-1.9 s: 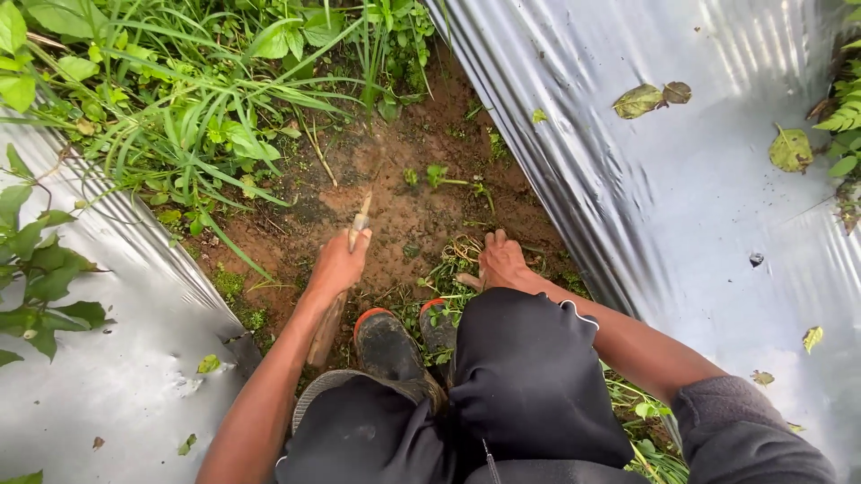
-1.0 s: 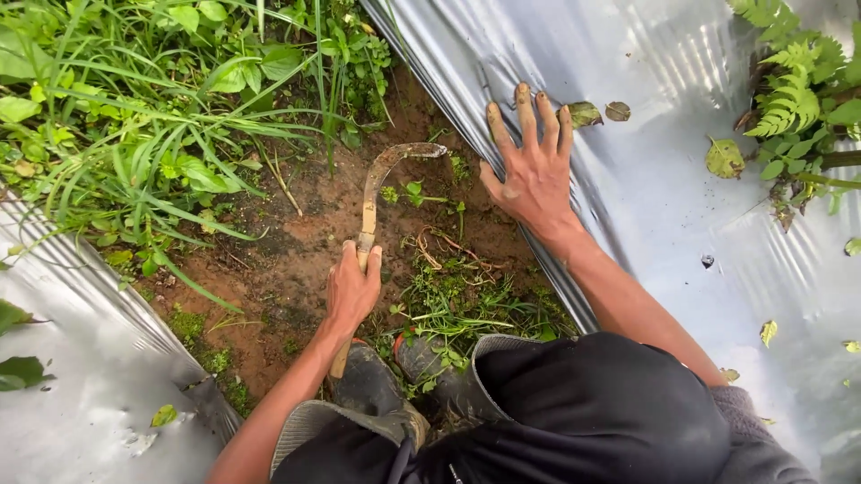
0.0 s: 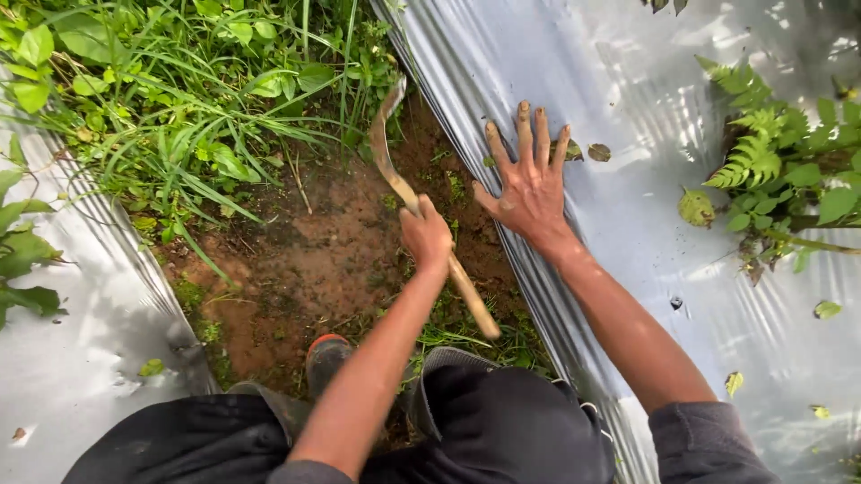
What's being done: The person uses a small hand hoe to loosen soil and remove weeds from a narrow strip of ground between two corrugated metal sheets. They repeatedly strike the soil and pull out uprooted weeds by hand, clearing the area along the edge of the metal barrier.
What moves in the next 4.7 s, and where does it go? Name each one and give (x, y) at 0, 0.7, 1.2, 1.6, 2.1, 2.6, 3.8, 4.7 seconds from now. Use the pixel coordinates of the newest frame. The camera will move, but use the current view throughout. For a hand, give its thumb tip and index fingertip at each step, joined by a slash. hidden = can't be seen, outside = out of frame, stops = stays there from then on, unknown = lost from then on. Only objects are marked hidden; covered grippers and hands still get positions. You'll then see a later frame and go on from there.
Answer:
sickle-shaped hand hoe with wooden handle: (412, 202) (464, 257) (481, 280) (472, 268) (465, 259) (460, 280) (356, 194) (449, 249)
left hand: (419, 200)/(419, 213) (473, 259)/(482, 271) (493, 286)/(499, 293) (482, 270)/(489, 276) (474, 262)/(481, 267) (472, 290)/(477, 294) (368, 198)/(363, 213) (468, 252)/(465, 258)
right hand: (478, 182)/(486, 125) (466, 177)/(477, 116) (450, 177)/(478, 119) (450, 177)/(477, 120) (450, 175)/(478, 118) (449, 177)/(477, 120) (418, 281)/(427, 255) (487, 176)/(504, 127)

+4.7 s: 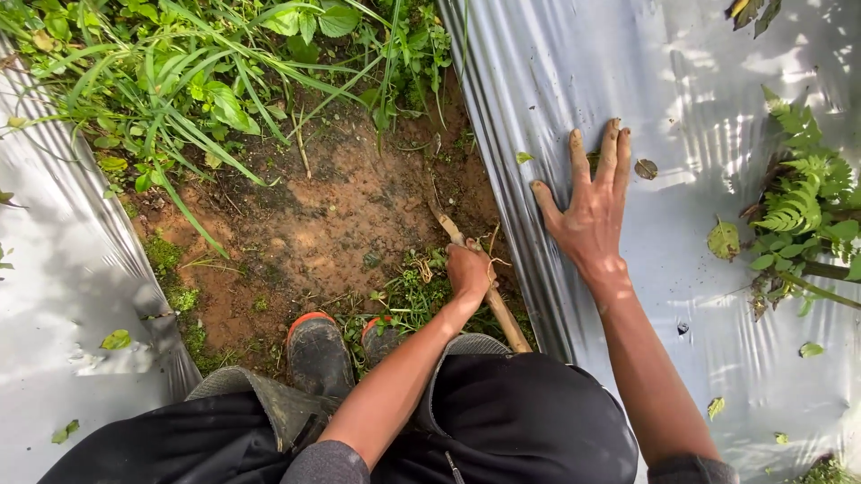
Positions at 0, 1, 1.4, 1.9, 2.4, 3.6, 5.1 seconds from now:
sickle-shaped hand hoe with wooden handle: (459, 242) (462, 247) (471, 253) (475, 246) (475, 245) (357, 220) (256, 242)
left hand: (479, 248)/(474, 253) (484, 253)/(455, 259) (491, 258)/(472, 267) (491, 254)/(469, 262) (488, 252)/(470, 254) (352, 250)/(342, 226) (273, 261)/(271, 270)
right hand: (536, 180)/(571, 132) (528, 176)/(565, 131) (528, 174)/(565, 130) (529, 174)/(564, 130) (528, 172)/(565, 127) (541, 173)/(580, 128) (433, 297)/(448, 273)

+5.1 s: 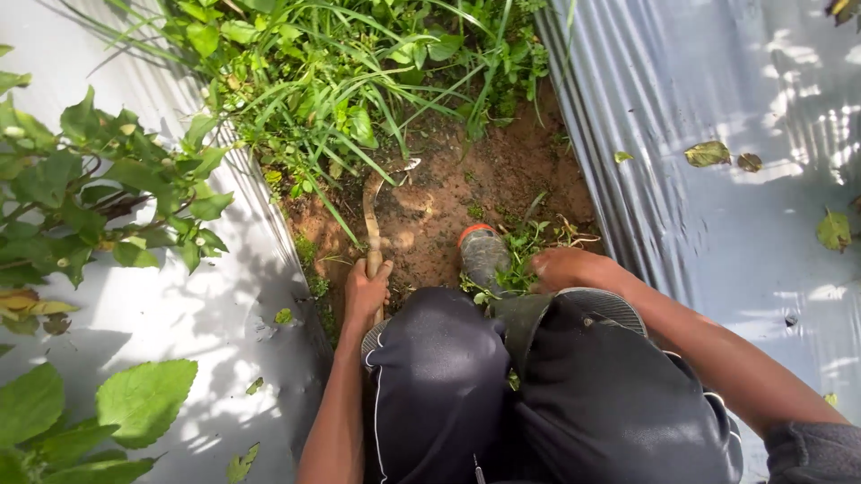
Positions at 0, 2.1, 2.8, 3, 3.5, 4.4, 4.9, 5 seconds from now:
sickle-shaped hand hoe with wooden handle: (374, 246) (319, 248) (333, 271) (341, 289) (336, 287) (343, 298) (301, 223) (311, 232)
left hand: (389, 262)/(384, 270) (336, 261)/(337, 271) (353, 285)/(340, 296) (358, 294)/(339, 306) (355, 293)/(335, 304) (362, 305)/(346, 316) (325, 237)/(333, 249) (329, 240)/(336, 253)
right hand: (526, 295)/(537, 273) (326, 151)/(321, 151) (336, 148)/(342, 145) (335, 143)/(341, 139) (346, 171)/(348, 164) (346, 168)/(341, 164) (369, 191)/(355, 181) (378, 190)/(363, 182)

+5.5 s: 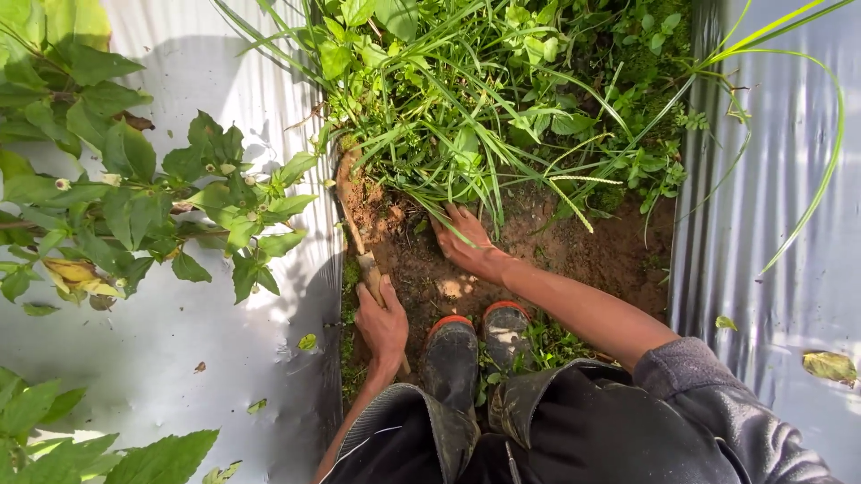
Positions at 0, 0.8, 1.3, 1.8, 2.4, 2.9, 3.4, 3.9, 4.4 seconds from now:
sickle-shaped hand hoe with wooden handle: (366, 261) (357, 266) (356, 234) (357, 223) (360, 220) (375, 251) (381, 258) (374, 265) (362, 258)
left hand: (381, 278)/(381, 288) (372, 284)/(375, 284) (373, 251)/(350, 256) (374, 245)/(376, 258) (378, 245)/(383, 259) (389, 266)/(383, 270) (393, 278)/(375, 282) (389, 287)/(370, 290) (380, 280)/(374, 284)
right hand: (446, 250)/(431, 231) (372, 142)/(345, 128) (415, 185)/(422, 143) (442, 184)/(436, 162) (450, 182)/(446, 173) (435, 178)/(438, 173) (443, 181)/(439, 167) stops

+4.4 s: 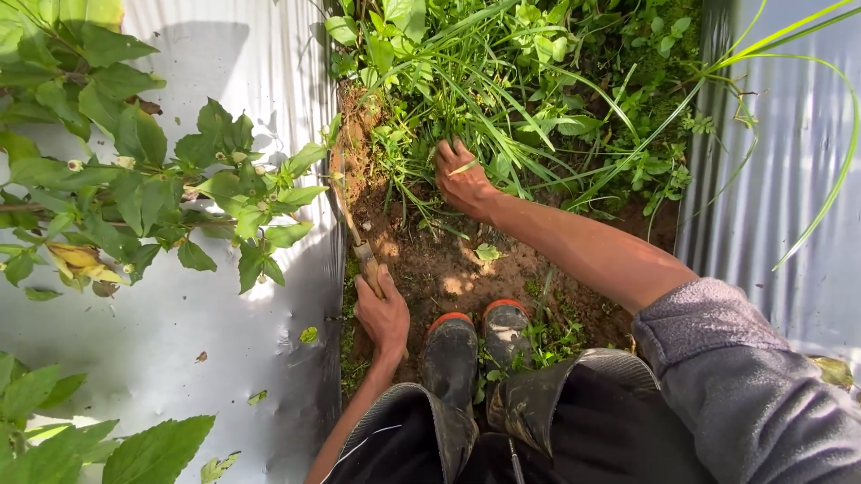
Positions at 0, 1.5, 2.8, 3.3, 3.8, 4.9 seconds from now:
sickle-shaped hand hoe with wooden handle: (363, 253) (378, 279) (378, 267) (384, 287) (388, 261) (374, 277)
left hand: (382, 276)/(375, 280) (392, 293)/(376, 297) (393, 284)/(373, 287) (398, 307)/(377, 309) (400, 277)/(383, 280) (391, 292)/(384, 297)
right hand: (448, 182)/(445, 167) (408, 167)/(406, 162) (440, 186)/(438, 180) (439, 188)/(435, 181) (446, 183)/(445, 179) (404, 205)/(393, 189)

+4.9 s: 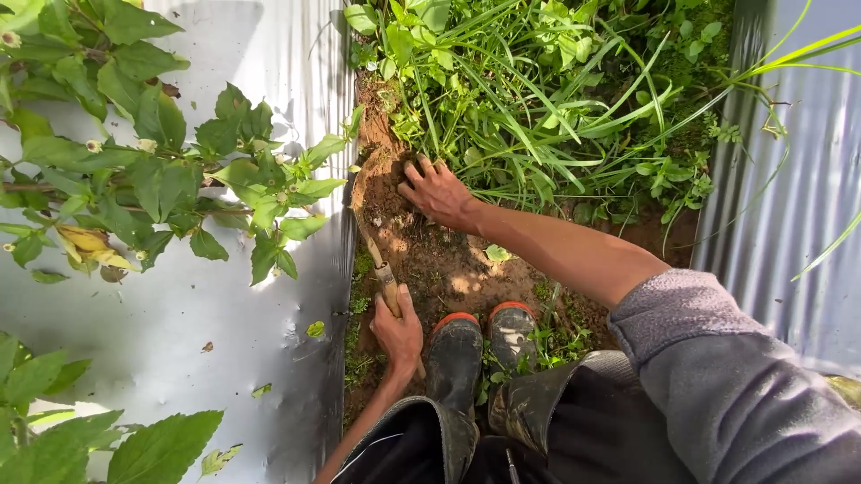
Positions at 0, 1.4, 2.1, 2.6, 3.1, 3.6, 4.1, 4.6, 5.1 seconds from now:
sickle-shaped hand hoe with wooden handle: (383, 274) (378, 277) (394, 238) (398, 230) (383, 254) (395, 256) (404, 290) (389, 258) (389, 287)
left hand: (401, 290)/(393, 295) (398, 292)/(395, 302) (407, 263)/(394, 266) (414, 257)/(398, 259) (398, 280)/(391, 280) (404, 281)/(395, 279) (410, 314)/(394, 311) (404, 285)/(387, 286) (403, 311)/(388, 313)
right hand: (419, 203)/(408, 185) (424, 198)/(417, 176) (444, 160)/(440, 140) (456, 161)/(441, 146) (463, 201)/(455, 179) (456, 192)/(443, 184) (476, 208)/(484, 196) (485, 171)/(468, 163) (480, 173)/(485, 162)

